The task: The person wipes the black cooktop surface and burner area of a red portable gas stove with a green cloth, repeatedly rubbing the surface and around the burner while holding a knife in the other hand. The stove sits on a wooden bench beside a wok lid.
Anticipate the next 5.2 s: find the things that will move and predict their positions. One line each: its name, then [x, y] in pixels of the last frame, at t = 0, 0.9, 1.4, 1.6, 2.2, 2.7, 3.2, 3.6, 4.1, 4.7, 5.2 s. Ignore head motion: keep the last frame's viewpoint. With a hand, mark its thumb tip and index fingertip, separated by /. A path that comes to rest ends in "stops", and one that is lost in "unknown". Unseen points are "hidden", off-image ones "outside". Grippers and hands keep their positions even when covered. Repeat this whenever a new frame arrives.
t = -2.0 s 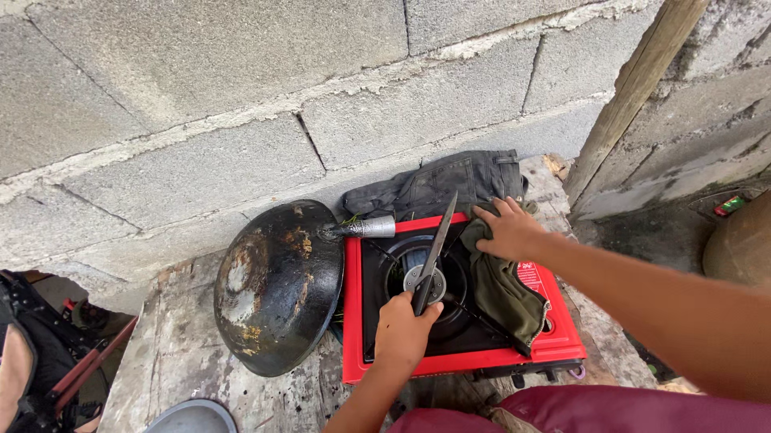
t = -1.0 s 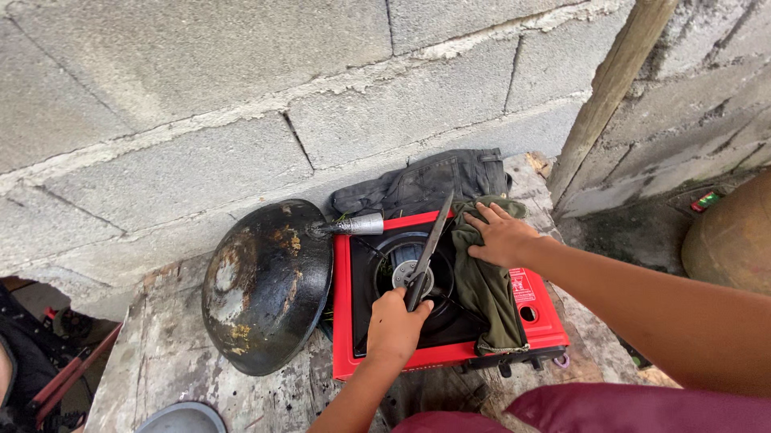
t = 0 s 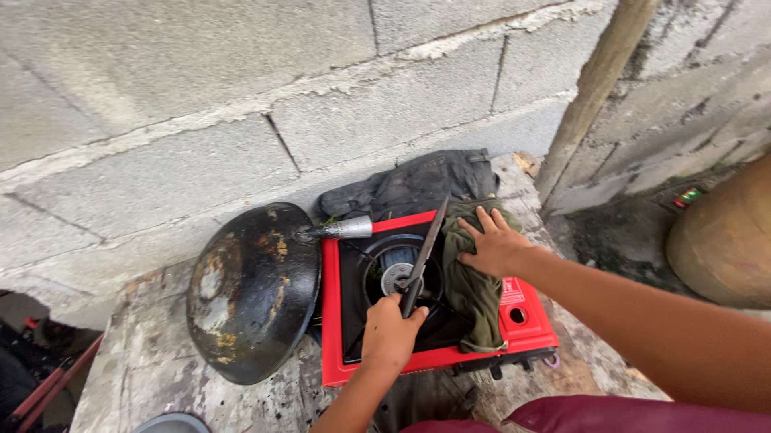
green cloth: [475, 277] [468, 279] [476, 276] [474, 281] [482, 284] [486, 290] [470, 265] [476, 282] [512, 324] [492, 360] [388, 376]
black-handled kitchen knife: [425, 255] [415, 256] [415, 255] [415, 255] [402, 256] [399, 259] [397, 266] [405, 270] [392, 280] [377, 297] [360, 308]
left hand: [424, 307]/[408, 313] [418, 305]/[403, 313] [417, 305]/[403, 315] [417, 303]/[403, 314] [403, 305]/[389, 314] [402, 308]/[389, 317] [408, 320]/[393, 328] [413, 320]/[397, 331] [394, 333]/[378, 339] [372, 351]/[359, 356] [358, 361]/[342, 371]
right hand: [459, 259]/[460, 217] [454, 276]/[449, 232] [480, 304]/[460, 270] [460, 281]/[445, 244] [486, 295]/[459, 260] [492, 317]/[474, 281] [450, 249]/[479, 191] [475, 288]/[507, 240] [534, 311]/[536, 279] [494, 366]/[497, 331] [411, 418]/[376, 380]

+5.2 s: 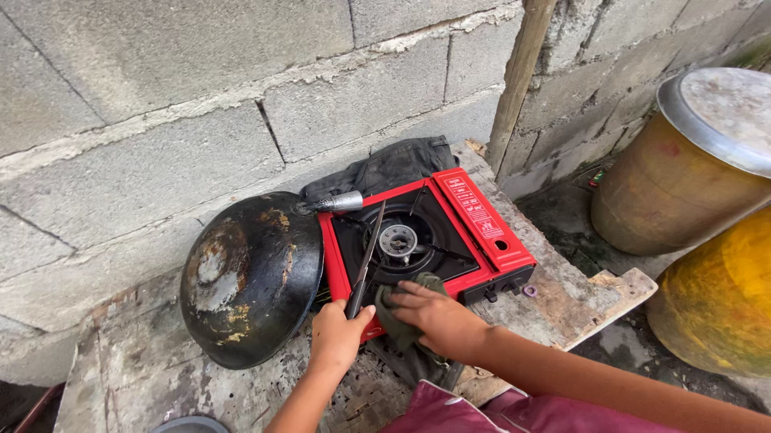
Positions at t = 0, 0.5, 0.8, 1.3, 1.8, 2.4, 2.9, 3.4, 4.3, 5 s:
green cloth: [404, 310] [410, 305] [422, 307] [398, 317] [431, 329] [393, 328] [405, 318] [492, 271] [470, 247] [465, 250]
black-handled kitchen knife: [367, 261] [370, 261] [364, 257] [360, 256] [321, 257] [300, 259] [352, 251] [339, 244] [370, 239] [360, 252]
left hand: [374, 306]/[358, 321] [374, 308]/[361, 320] [367, 305]/[353, 317] [365, 305]/[348, 316] [328, 312]/[316, 319] [311, 311]/[300, 327] [354, 301]/[333, 294] [341, 298]/[331, 302] [366, 289]/[353, 288] [360, 298]/[341, 292]
right hand: [429, 342]/[394, 315] [425, 340]/[399, 307] [448, 332]/[408, 297] [429, 354]/[387, 327] [430, 327]/[420, 306] [435, 343]/[389, 334] [443, 343]/[403, 335] [505, 230]/[500, 210] [436, 218]/[435, 210] [431, 225]/[430, 217]

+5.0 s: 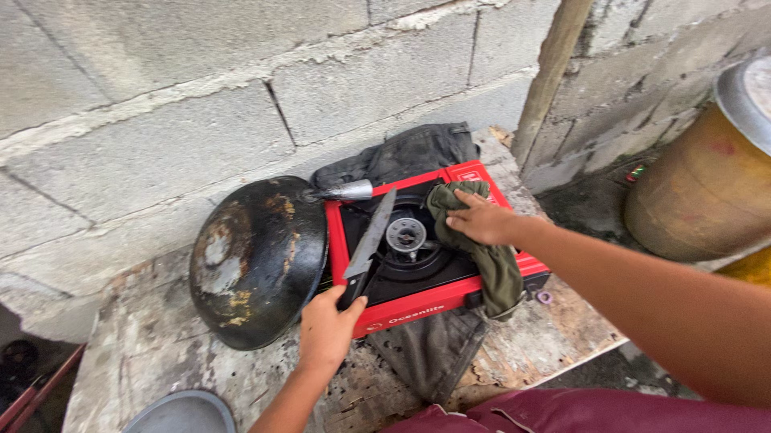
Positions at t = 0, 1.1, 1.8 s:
green cloth: [482, 250] [489, 260] [494, 265]
black-handled kitchen knife: [367, 248] [340, 272] [334, 278]
left hand: [363, 296]/[346, 288] [341, 332]/[324, 332] [347, 324]/[324, 321]
right hand: [447, 222]/[448, 212] [468, 260]/[473, 240] [493, 255]/[486, 239]

